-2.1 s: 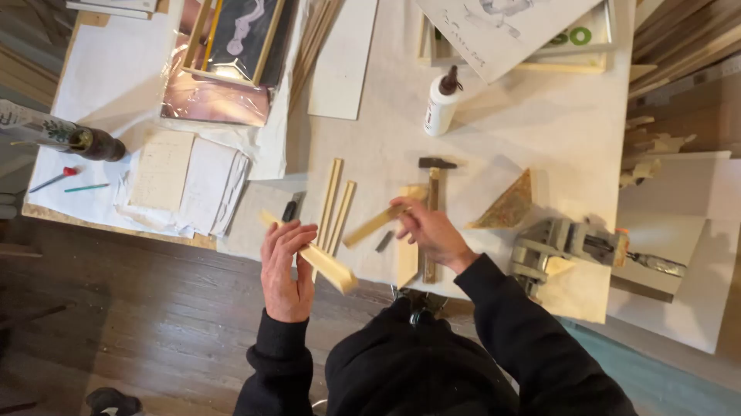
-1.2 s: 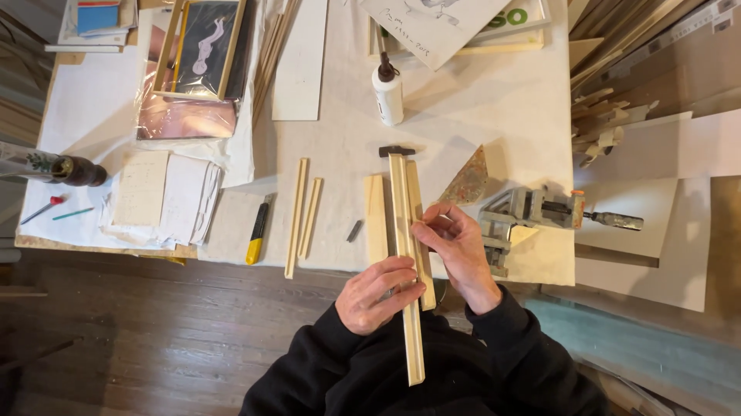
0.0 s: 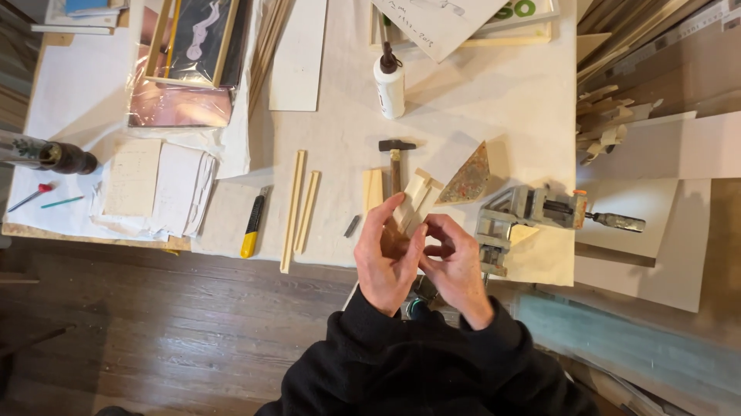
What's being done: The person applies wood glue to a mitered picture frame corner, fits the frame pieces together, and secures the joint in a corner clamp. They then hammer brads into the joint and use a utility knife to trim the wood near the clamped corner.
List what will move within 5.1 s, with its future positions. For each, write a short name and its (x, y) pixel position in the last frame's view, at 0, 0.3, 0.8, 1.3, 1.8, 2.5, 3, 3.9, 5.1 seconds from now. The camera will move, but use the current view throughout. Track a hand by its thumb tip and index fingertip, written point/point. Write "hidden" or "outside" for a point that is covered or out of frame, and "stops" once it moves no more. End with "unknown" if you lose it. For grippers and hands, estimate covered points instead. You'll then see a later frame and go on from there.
long wooden frame molding: (384, 240) (360, 239) (352, 229) (352, 222) (347, 219) (345, 214) (346, 217) (345, 219) (311, 240)
short wooden frame molding: (408, 223) (398, 223) (389, 218) (393, 212) (389, 209) (386, 207) (385, 209) (385, 209) (343, 220)
left hand: (421, 230)/(400, 196) (406, 231)/(387, 193) (397, 224)/(385, 187) (400, 220)/(387, 183) (395, 218)/(381, 179) (394, 219)/(380, 181) (394, 219)/(380, 183) (394, 221)/(381, 186) (355, 227)/(339, 192)
right hand: (411, 245)/(420, 221) (417, 210)/(423, 191) (405, 202)/(412, 187) (406, 199)/(413, 184) (400, 194)/(408, 179) (396, 191)/(403, 175) (394, 195)/(401, 176) (395, 193)/(402, 177) (414, 70)/(421, 65)

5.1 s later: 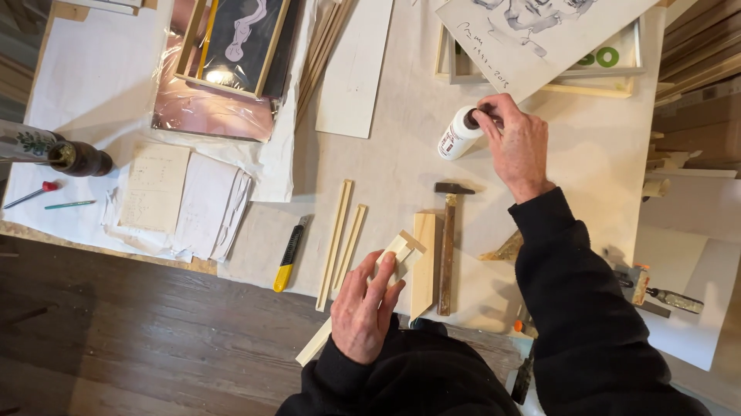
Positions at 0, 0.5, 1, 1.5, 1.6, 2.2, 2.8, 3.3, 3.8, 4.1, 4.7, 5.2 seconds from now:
short wooden frame molding: (389, 280) (390, 280) (394, 280) (395, 282) (395, 282) (401, 284) (399, 282) (401, 283) stops
left hand: (399, 284)/(389, 251) (399, 284)/(389, 251) (405, 285)/(395, 251) (404, 287)/(394, 254) (404, 287)/(394, 254) (410, 288)/(401, 253) (408, 288)/(400, 255) (410, 289)/(402, 254) stops
right hand: (476, 111)/(484, 106) (484, 125)/(494, 114) (470, 137)/(477, 125) (476, 122)/(476, 109) (470, 125)/(471, 117) (478, 125)/(478, 113) (484, 124)/(484, 115) (482, 122)/(481, 114) (485, 124)/(487, 117) (490, 114)/(494, 107) (487, 129)/(491, 115) (486, 121)/(490, 121)

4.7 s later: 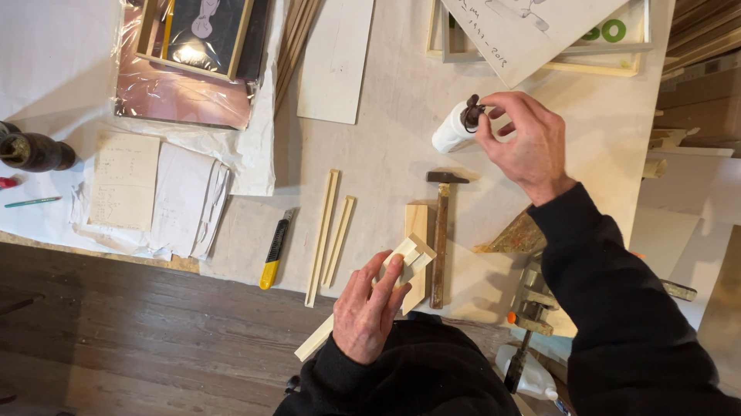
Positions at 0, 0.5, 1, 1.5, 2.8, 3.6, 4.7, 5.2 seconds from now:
long wooden frame molding: (355, 297) (355, 298) (357, 301) (355, 303) (351, 309) (275, 319) (272, 365) (260, 373)
short wooden frame molding: (396, 283) (396, 284) (397, 287) (396, 290) (392, 293) (302, 302) (302, 335) (288, 341)
white glue bottle with brown nozzle: (457, 127) (454, 127) (456, 126) (453, 126) (445, 127) (445, 127) (424, 188) hidden
left hand: (406, 288)/(396, 252) (406, 290)/(395, 254) (405, 290)/(396, 256) (405, 292)/(395, 259) (401, 296)/(389, 263) (316, 296)/(283, 277) (320, 330)/(287, 311) (309, 340)/(270, 328)
right hand: (480, 115)/(485, 100) (479, 106)/(484, 106) (487, 102)/(492, 99) (481, 96)/(481, 95) (493, 93)/(488, 98) (384, 289)/(378, 283) (462, 125)/(451, 135) unknown

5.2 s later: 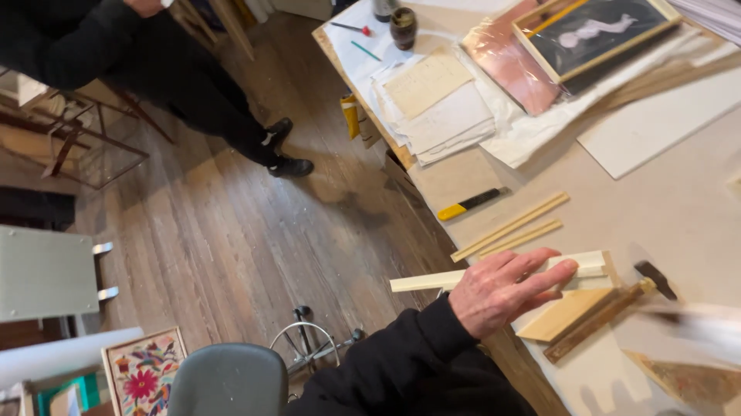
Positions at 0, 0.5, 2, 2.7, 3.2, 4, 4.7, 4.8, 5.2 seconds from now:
long wooden frame molding: (498, 273) (521, 284) (608, 317) (603, 314) (603, 319) (507, 276) (495, 263) (500, 263) (605, 313)
short wooden frame molding: (549, 283) (579, 308) (637, 355) (631, 354) (628, 358) (540, 300) (528, 283) (532, 285) (625, 349)
white glue bottle with brown nozzle: hidden hidden outside outside outside (734, 238) (690, 182) stops
left hand: (550, 299)/(567, 265) (584, 325)/(614, 292) (644, 384)/(718, 367) (639, 382)/(710, 367) (636, 386)/(708, 376) (548, 320)/(585, 289) (533, 303)/(566, 269) (538, 304)/(573, 271) (621, 370)/(690, 357)

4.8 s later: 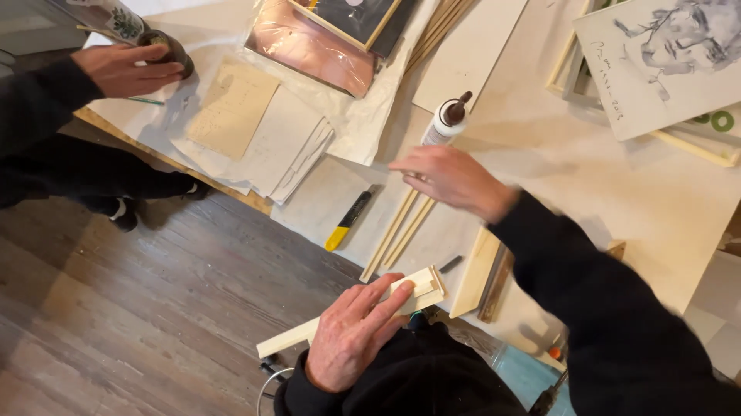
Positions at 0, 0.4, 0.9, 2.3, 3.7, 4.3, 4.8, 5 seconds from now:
long wooden frame molding: (346, 313) (447, 319) (524, 350) (541, 371) (529, 364) (535, 370) (542, 374) (543, 373)
short wooden frame molding: (386, 314) (480, 341) (556, 379) (575, 405) (574, 390) (576, 397) (581, 401) (580, 401)
left hand: (404, 323)/(408, 280) (489, 355)/(525, 318) (560, 397)/(608, 363) outside/(633, 393) (574, 397)/(634, 371) (579, 407)/(629, 373) (580, 413)/(630, 378) (580, 415)/(630, 379)
right hand: (418, 178)/(401, 168) (593, 346)/(579, 316) outside/(658, 411) outside outside/(646, 396) outside/(684, 414) outside/(677, 409) outside/(673, 409)

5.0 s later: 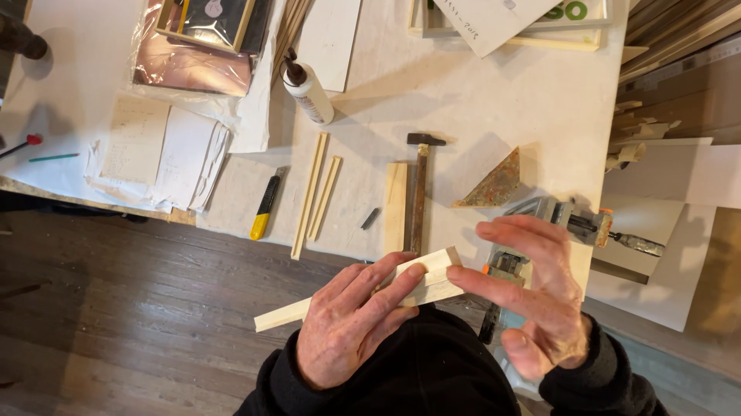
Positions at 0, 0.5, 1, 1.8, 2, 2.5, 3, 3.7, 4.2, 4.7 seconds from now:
long wooden frame molding: (354, 291) (355, 293) (355, 297) (374, 297) (372, 295) (381, 293) (348, 295) (361, 294) (463, 294) (520, 299)
short wooden frame molding: (394, 300) (396, 304) (397, 307) (409, 313) (407, 311) (408, 304) (386, 301) (392, 315) (487, 322) (549, 321)
left hand: (410, 313)/(412, 264) (411, 319)/(414, 267) (414, 319)/(420, 268) (415, 331)/(422, 278) (416, 328)/(422, 275) (420, 317)/(423, 272) (399, 312)/(412, 277) (407, 327)/(444, 313) (512, 348)/(535, 340) (576, 337)/(604, 322)
right hand: (512, 330)/(465, 273) (537, 344)/(483, 282) (524, 346)/(471, 280) (543, 358)/(472, 299) (587, 353)/(503, 290) (530, 358)/(475, 283) (620, 305)/(591, 272) (524, 295)/(512, 287) (546, 244)/(568, 188) (566, 244)/(575, 184)

